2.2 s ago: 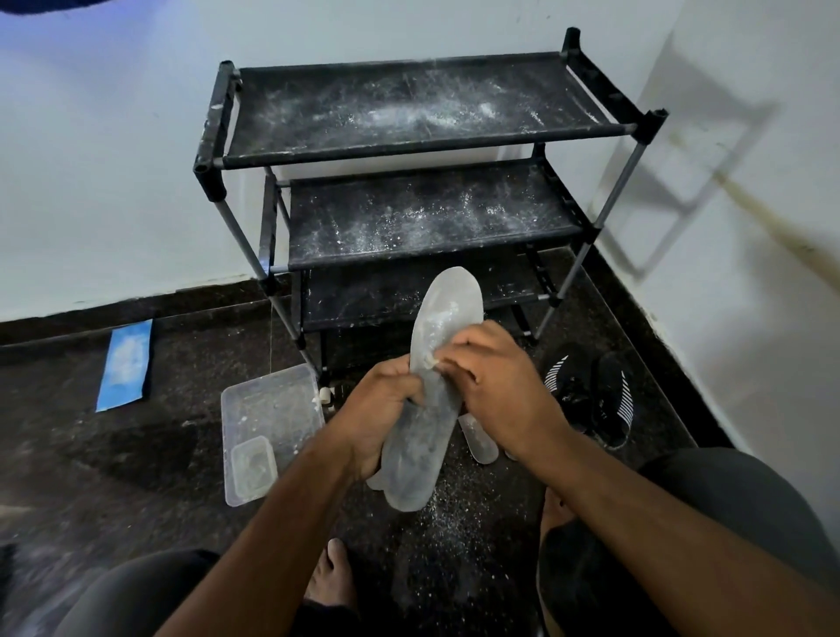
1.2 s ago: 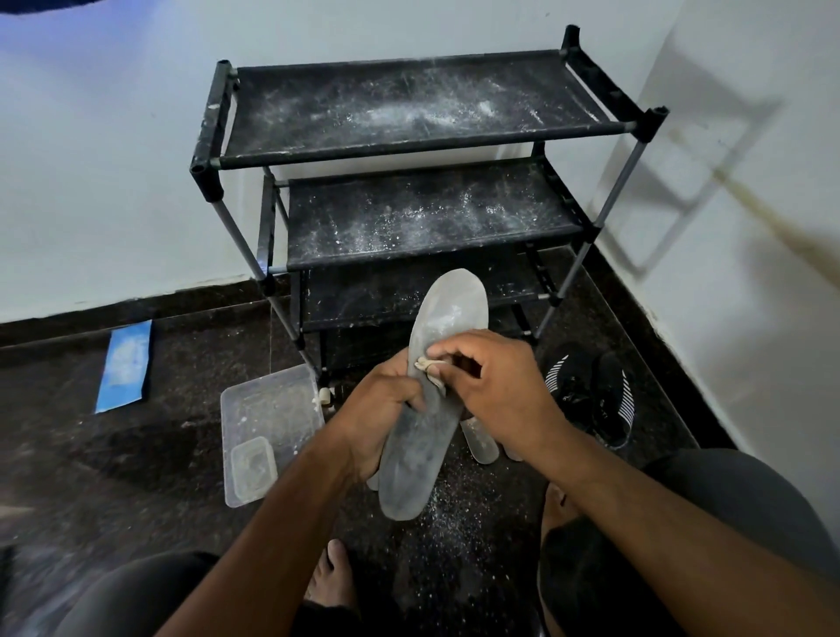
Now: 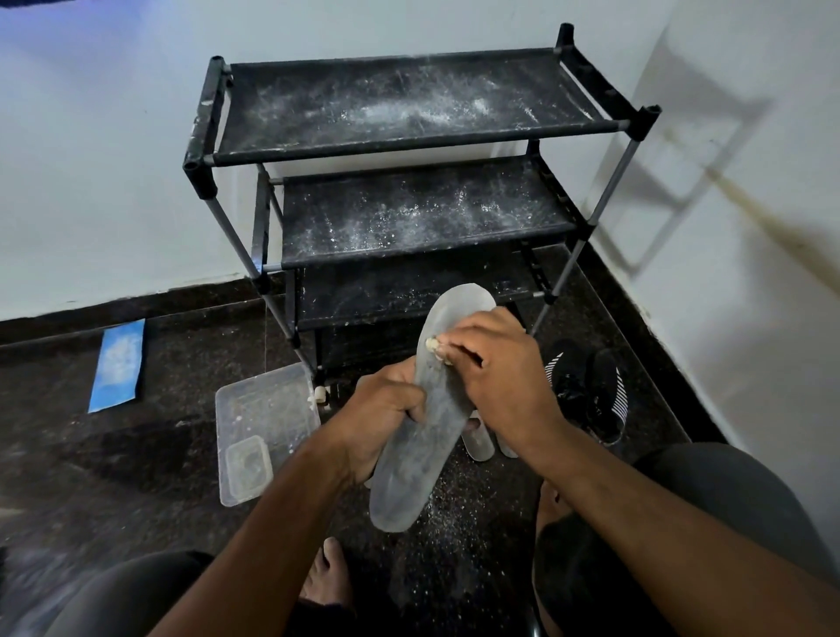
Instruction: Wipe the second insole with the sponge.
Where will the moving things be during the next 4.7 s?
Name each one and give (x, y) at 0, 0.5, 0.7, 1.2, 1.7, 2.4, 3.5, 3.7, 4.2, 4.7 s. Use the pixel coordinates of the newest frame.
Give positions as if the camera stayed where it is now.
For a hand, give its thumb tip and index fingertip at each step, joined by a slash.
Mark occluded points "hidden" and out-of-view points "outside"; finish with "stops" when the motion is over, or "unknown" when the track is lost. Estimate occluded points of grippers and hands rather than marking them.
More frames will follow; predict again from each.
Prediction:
grey shoe insole: (432, 407) (428, 406) (424, 408) (423, 405) (417, 399) (406, 385) (412, 386) (411, 390) (410, 392) (414, 409)
small off-white sponge: (433, 344) (420, 358) (415, 369) (435, 342) (410, 378) (415, 374) (420, 370) (410, 380) (429, 360) (421, 367)
left hand: (424, 420)/(456, 386) (423, 419)/(455, 386) (424, 415)/(457, 378) (423, 402)/(456, 370) (413, 398)/(443, 367) (393, 389)/(421, 368) (399, 390)/(421, 366) (399, 392)/(421, 367) (402, 379)/(429, 368) (408, 389)/(433, 379)
right hand: (442, 347)/(438, 344) (427, 357)/(427, 352) (420, 369)/(420, 362) (439, 342)/(441, 338) (414, 379)/(416, 373) (424, 374)/(424, 367) (422, 371)/(428, 372) (417, 377)/(427, 378) (432, 362)/(434, 359) (428, 368)/(432, 364)

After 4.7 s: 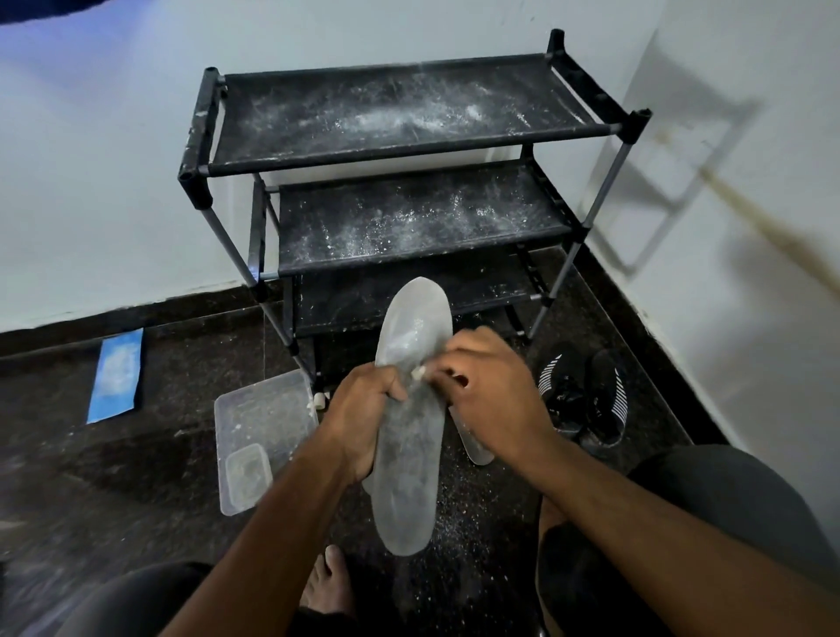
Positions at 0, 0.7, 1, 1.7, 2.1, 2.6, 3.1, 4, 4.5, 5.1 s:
grey shoe insole: (412, 415) (412, 420) (411, 423) (414, 427) (415, 439) (418, 429) (425, 424) (422, 433) (422, 421) (427, 422)
small off-white sponge: (419, 373) (422, 362) (422, 366) (443, 344) (440, 347) (432, 346) (412, 359) (405, 359) (406, 356) (418, 350)
left hand: (406, 396)/(431, 384) (407, 398)/(430, 382) (405, 399)/(422, 388) (406, 402)/(434, 394) (414, 407)/(432, 400) (415, 403)/(441, 390) (432, 398)/(453, 376) (434, 407)/(455, 394) (437, 390)/(450, 366) (441, 394)/(457, 375)
right hand: (425, 373)/(429, 370) (426, 363)/(430, 360) (429, 366)/(433, 363) (447, 345)/(448, 344) (443, 348)/(444, 348) (442, 350)/(438, 341) (424, 361)/(422, 355) (416, 357)/(414, 358) (413, 357)/(415, 359) (428, 351)/(426, 351)

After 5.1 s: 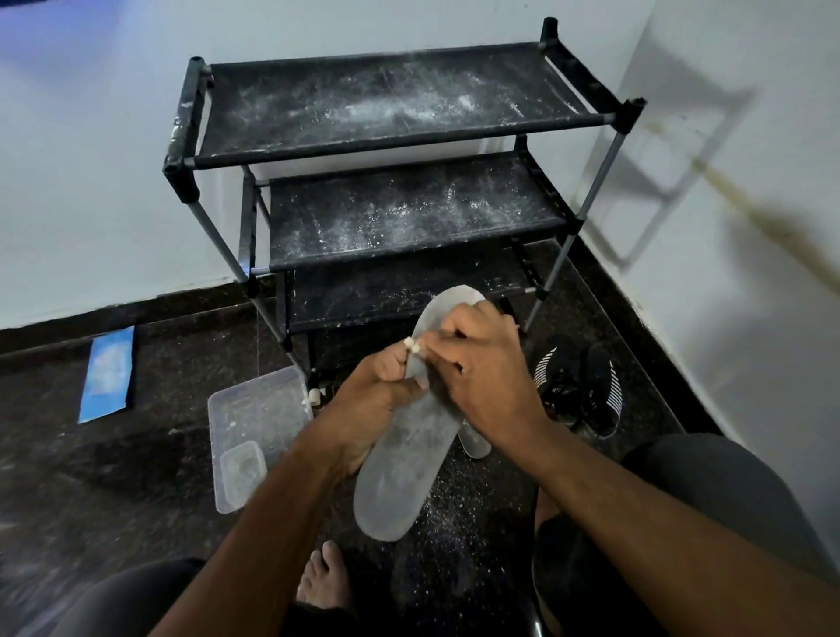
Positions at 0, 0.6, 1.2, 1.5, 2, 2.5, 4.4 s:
grey shoe insole: (421, 416) (421, 419) (421, 425) (416, 429) (414, 435) (413, 443) (410, 454)
small off-white sponge: (412, 344) (405, 368) (425, 343) (421, 348) (413, 361) (430, 337) (419, 349)
right hand: (421, 345)/(419, 345) (408, 359)/(408, 366) (431, 341)/(427, 345) (429, 345)/(427, 348) (418, 353)/(418, 361) (439, 336)/(433, 337) (439, 364)/(424, 349)

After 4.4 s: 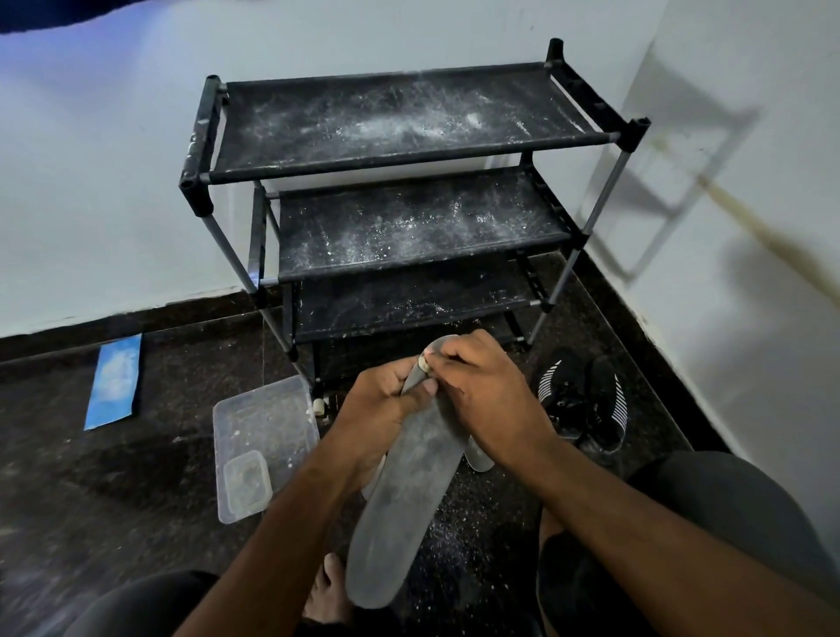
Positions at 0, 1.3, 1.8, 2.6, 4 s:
grey shoe insole: (416, 468) (422, 474) (434, 475) (435, 466) (433, 453)
small off-white sponge: (425, 363) (428, 354) (438, 347) (421, 367) (438, 349)
right hand: (445, 378)/(430, 363) (439, 362)/(433, 356) (443, 354)/(437, 349) (443, 373)/(432, 369) (446, 353)/(443, 354)

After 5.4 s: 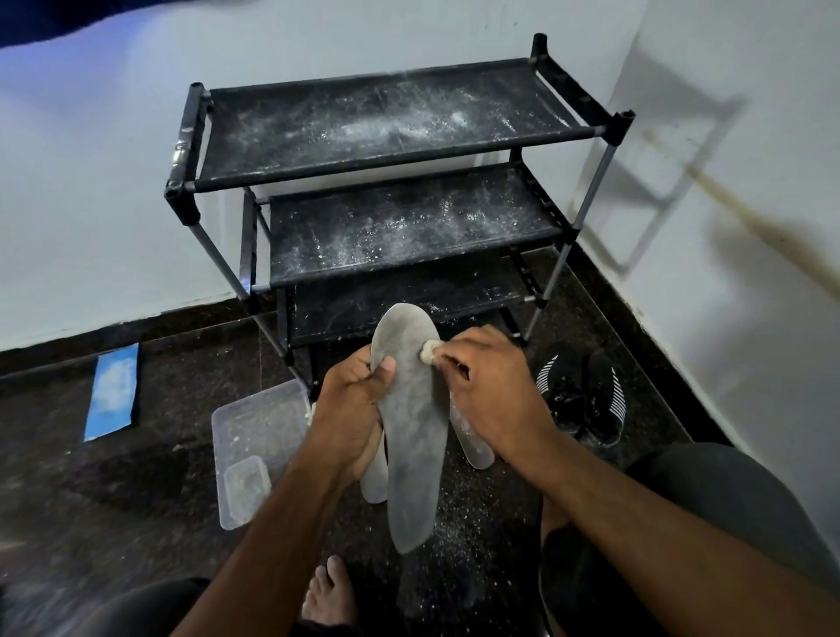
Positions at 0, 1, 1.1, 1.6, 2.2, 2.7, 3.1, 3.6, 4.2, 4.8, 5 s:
grey shoe insole: (416, 427) (432, 457) (428, 453) (428, 466) (428, 473) (429, 466) (427, 449) (425, 435) (415, 425) (411, 430) (402, 418)
small off-white sponge: (430, 352) (415, 370) (426, 357) (422, 355) (418, 356) (443, 345) (435, 347) (426, 356) (428, 357) (424, 364) (411, 378)
left hand: (392, 361)/(414, 351) (413, 384)/(435, 375) (412, 377)/(434, 372) (423, 394)/(442, 381) (429, 402)/(450, 384) (428, 403)/(450, 373) (415, 389)/(435, 382) (399, 367)/(416, 361) (393, 363)/(416, 363) (387, 363)/(408, 370) (377, 354)/(396, 360)
right hand: (435, 359)/(432, 358) (427, 370)/(425, 375) (437, 358)/(433, 364) (434, 356)/(430, 356) (433, 359)/(428, 358) (452, 346)/(446, 349) (445, 351)/(439, 353) (441, 359)/(435, 355) (431, 359)/(430, 355) (429, 362)/(429, 360) (414, 382)/(414, 378)

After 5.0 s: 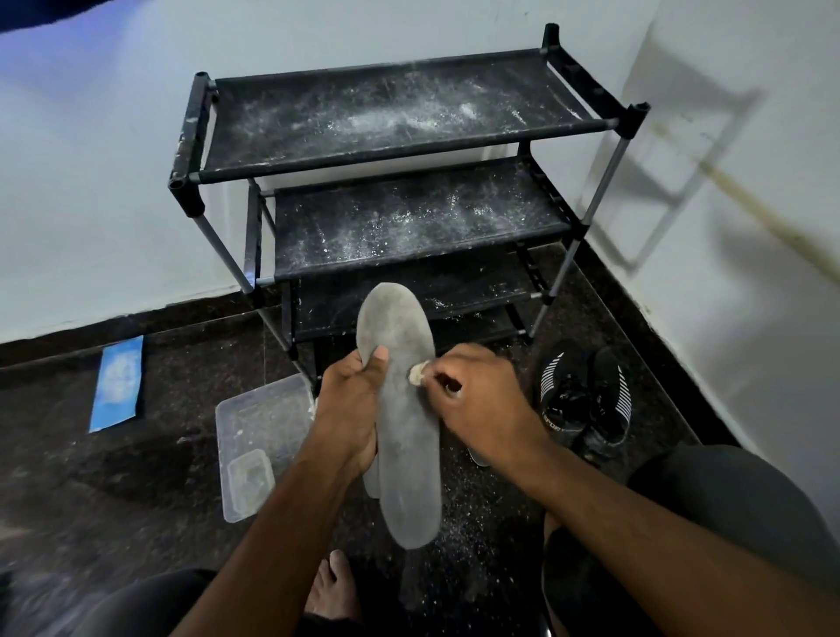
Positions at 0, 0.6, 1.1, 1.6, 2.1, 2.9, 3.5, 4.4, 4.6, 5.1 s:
grey shoe insole: (407, 415) (387, 385) (407, 389) (398, 380) (411, 404) (417, 416) (436, 434) (425, 424) (448, 437) (431, 428)
small off-white sponge: (417, 374) (409, 382) (421, 350) (407, 375) (400, 390) (403, 385) (418, 359) (412, 375) (437, 341) (417, 366)
left hand: (382, 350)/(402, 356) (360, 341)/(383, 344) (392, 342)/(429, 356) (382, 338)/(423, 352) (369, 323)/(429, 355) (390, 344)/(451, 361) (415, 361)/(463, 380) (412, 353)/(453, 370) (433, 371)/(483, 397) (413, 362)/(464, 379)
right hand: (421, 379)/(420, 374) (416, 379)/(416, 380) (428, 354)/(428, 348) (426, 382)/(418, 383) (418, 408)/(412, 403) (413, 385)/(416, 395) (433, 365)/(430, 374) (422, 377)/(423, 388) (451, 346)/(447, 349) (429, 374)/(428, 386)

